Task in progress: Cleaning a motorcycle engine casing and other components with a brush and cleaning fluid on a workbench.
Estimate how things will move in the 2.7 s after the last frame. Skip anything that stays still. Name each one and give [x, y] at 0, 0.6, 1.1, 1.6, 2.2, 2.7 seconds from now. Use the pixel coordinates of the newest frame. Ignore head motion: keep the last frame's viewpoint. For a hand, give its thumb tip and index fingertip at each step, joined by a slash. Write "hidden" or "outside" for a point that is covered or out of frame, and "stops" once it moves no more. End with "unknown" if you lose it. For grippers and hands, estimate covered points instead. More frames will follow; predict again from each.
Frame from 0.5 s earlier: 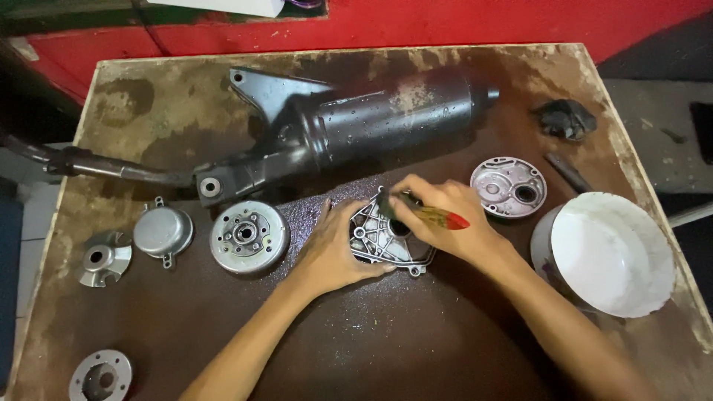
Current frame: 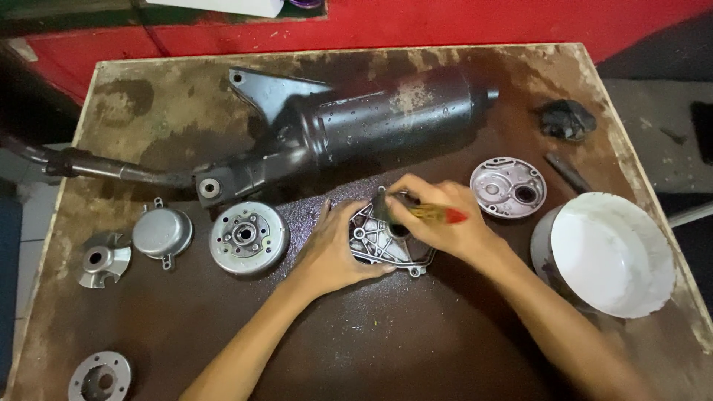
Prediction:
yellow paintbrush with red tip: [423, 211] [418, 209] [424, 224] [442, 242] [474, 237] [473, 242]
right hand: [389, 201]/[394, 194] [388, 198]/[395, 189] [390, 226]/[389, 220] [406, 244]/[403, 238] [437, 239]/[435, 233] [434, 239]/[436, 230]

